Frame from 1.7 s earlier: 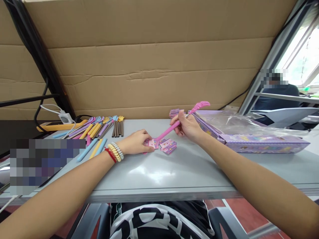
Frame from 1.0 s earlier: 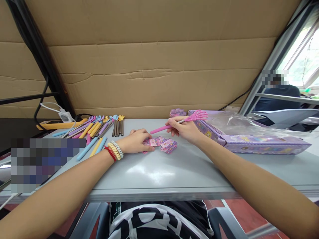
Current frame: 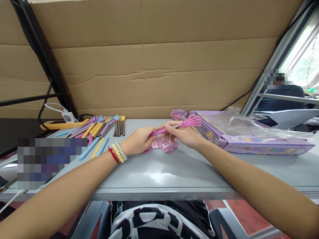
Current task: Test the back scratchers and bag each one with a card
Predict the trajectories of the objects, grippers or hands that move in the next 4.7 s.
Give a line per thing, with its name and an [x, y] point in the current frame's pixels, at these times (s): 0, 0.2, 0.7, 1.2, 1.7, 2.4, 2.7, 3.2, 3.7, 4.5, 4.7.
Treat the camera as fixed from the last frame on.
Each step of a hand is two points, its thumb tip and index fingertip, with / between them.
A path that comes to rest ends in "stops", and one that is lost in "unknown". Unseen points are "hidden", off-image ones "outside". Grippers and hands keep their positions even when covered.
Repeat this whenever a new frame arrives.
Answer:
pink back scratcher: [172, 128] [168, 128] [148, 118] [152, 124] [151, 122] [150, 124] [149, 121] [153, 131] [154, 132] [152, 127] [150, 127]
clear plastic bag: hidden hidden hidden hidden [233, 118] [202, 124] [200, 122] [202, 123] [198, 123] [190, 122] [188, 122]
left hand: [156, 137]/[161, 134] [157, 136]/[161, 133] [143, 124]/[139, 129] [145, 129]/[143, 134] [143, 128]/[145, 127] [147, 127]/[150, 127] [148, 124]/[148, 129] [152, 133]/[151, 134] [153, 134]/[150, 141] [153, 129]/[148, 137] [152, 129]/[153, 123]
right hand: [164, 125]/[161, 132] [166, 126]/[166, 128] [196, 121]/[198, 116] [196, 129]/[198, 127] [196, 108]/[200, 99] [177, 121]/[170, 111] [171, 125]/[167, 116] [170, 121]/[170, 116] unknown

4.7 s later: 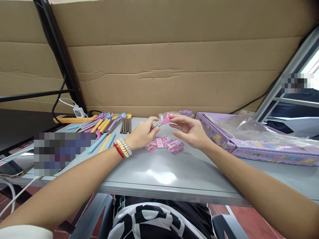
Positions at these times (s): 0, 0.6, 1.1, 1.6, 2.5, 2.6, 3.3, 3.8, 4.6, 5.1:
pink back scratcher: [157, 126] [156, 129] [155, 125] [160, 131] [158, 129] [161, 126] [166, 120] [170, 120] [177, 121] [182, 119]
clear plastic bag: [197, 123] [190, 125] [181, 116] [190, 120] [194, 121] [196, 119] [205, 117] [206, 114] [210, 118] [206, 119]
left hand: [159, 128]/[160, 122] [161, 132]/[166, 120] [159, 127]/[164, 116] [162, 134]/[168, 119] [162, 139]/[157, 109] [159, 135]/[156, 111] [153, 124]/[152, 119] [156, 127]/[154, 120] [151, 129]/[154, 113] [154, 126]/[152, 116]
right hand: [173, 132]/[170, 122] [169, 143]/[162, 137] [180, 115]/[174, 126] [186, 111]/[176, 110] [175, 118]/[172, 120] [178, 115]/[175, 118] [192, 111]/[180, 108] [190, 112]/[177, 117] [183, 119]/[173, 118] [184, 117]/[176, 120]

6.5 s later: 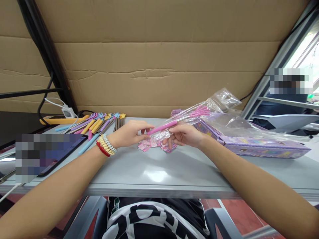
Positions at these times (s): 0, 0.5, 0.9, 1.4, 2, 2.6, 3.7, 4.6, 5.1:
pink back scratcher: [178, 121] [180, 124] [174, 121] [173, 124] [161, 127] [139, 108] [144, 109] [152, 123] [150, 121]
clear plastic bag: [189, 118] [187, 120] [178, 119] [173, 127] [163, 129] [141, 108] [140, 104] [152, 119] [150, 118]
left hand: [150, 136]/[156, 130] [153, 143]/[153, 144] [154, 141]/[147, 144] [159, 153]/[161, 145] [162, 145]/[159, 147] [153, 119]/[147, 124] [161, 134]/[154, 128] [162, 138]/[157, 136] [160, 137]/[155, 136]
right hand: [169, 132]/[166, 139] [167, 137]/[162, 144] [168, 118]/[166, 134] [164, 127]/[164, 142] [165, 125]/[167, 139] [161, 141]/[155, 136] [159, 133]/[166, 134] [154, 139]/[159, 141] [155, 136]/[158, 138]

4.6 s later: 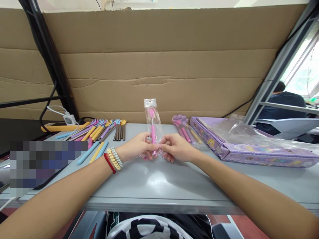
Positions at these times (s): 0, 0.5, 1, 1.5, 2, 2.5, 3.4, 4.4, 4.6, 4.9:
pink back scratcher: [153, 130] [151, 128] [150, 125] [141, 114] [146, 114] [151, 117] [156, 124] [156, 127] [154, 126] [154, 126]
clear plastic bag: [154, 126] [151, 125] [151, 123] [145, 102] [151, 104] [156, 108] [168, 117] [169, 121] [170, 119] [170, 119]
small pink card: hidden hidden hidden [167, 150] [157, 148] [170, 132] [179, 119] [189, 112] [193, 110] [194, 111]
left hand: [164, 147]/[159, 144] [162, 146]/[157, 144] [154, 148]/[152, 143] [137, 133]/[137, 131] [138, 134]/[141, 129] [139, 135]/[143, 129] [136, 134]/[140, 134] [135, 136]/[140, 136] stops
right hand: [156, 148]/[160, 149] [157, 144]/[160, 146] [162, 153]/[161, 154] [166, 146]/[166, 145] [155, 155]/[154, 147] [170, 127]/[170, 124] [181, 121]/[187, 125] [191, 116]/[196, 116] [192, 113]/[196, 106] [192, 113]/[192, 110]

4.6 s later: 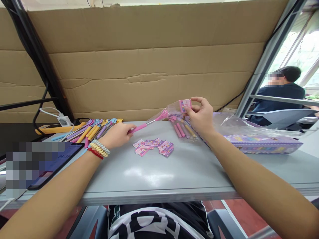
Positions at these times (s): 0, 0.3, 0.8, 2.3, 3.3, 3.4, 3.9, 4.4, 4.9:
pink back scratcher: [150, 123] [149, 123] [151, 124] [157, 126] [139, 115] [140, 117] [142, 120] [182, 118] [184, 125]
clear plastic bag: [164, 115] [165, 115] [164, 117] [166, 120] [141, 109] [140, 110] [137, 114] [181, 116] [182, 123]
small pink card: [185, 106] [186, 106] [181, 109] [185, 110] [138, 81] [136, 84] [122, 95] [175, 106] [178, 113]
left hand: [131, 134]/[135, 132] [130, 133]/[134, 132] [132, 134]/[134, 134] [137, 137]/[141, 137] [156, 137]/[153, 134] [157, 137]/[154, 136] [157, 138]/[162, 133] [147, 136]/[148, 132] [146, 141]/[149, 136]
right hand: [184, 108]/[189, 102] [184, 108]/[185, 106] [180, 112]/[187, 107] [181, 112]/[183, 115] [153, 146]/[152, 145] [152, 143]/[155, 145] [162, 137]/[172, 136] [188, 124]/[191, 125] [188, 129]/[190, 129]

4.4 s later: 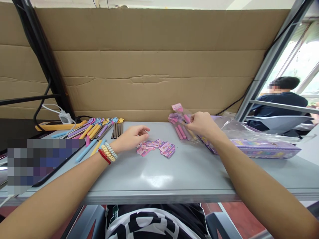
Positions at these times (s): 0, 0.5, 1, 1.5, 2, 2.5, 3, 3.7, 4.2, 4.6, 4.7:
pink back scratcher: [186, 119] [186, 126] [188, 127] [188, 126] stops
clear plastic bag: [185, 118] [185, 124] stops
small pink card: [177, 108] [180, 115] stops
left hand: [149, 136]/[150, 132] [148, 141]/[151, 136] [149, 143]/[152, 137] [149, 143]/[151, 138] [140, 137]/[143, 134] [130, 133]/[131, 132] [125, 131]/[119, 134] [123, 133]/[121, 133] [123, 133]/[122, 134] [124, 131]/[121, 133] [125, 130]/[122, 133]
right hand: [190, 126]/[193, 127] [189, 131]/[191, 131] [190, 134]/[192, 131] [189, 131]/[190, 130] [174, 136]/[171, 138] [168, 144]/[172, 146] [168, 145]/[172, 147] [166, 147]/[170, 148] [165, 146]/[168, 148] stops

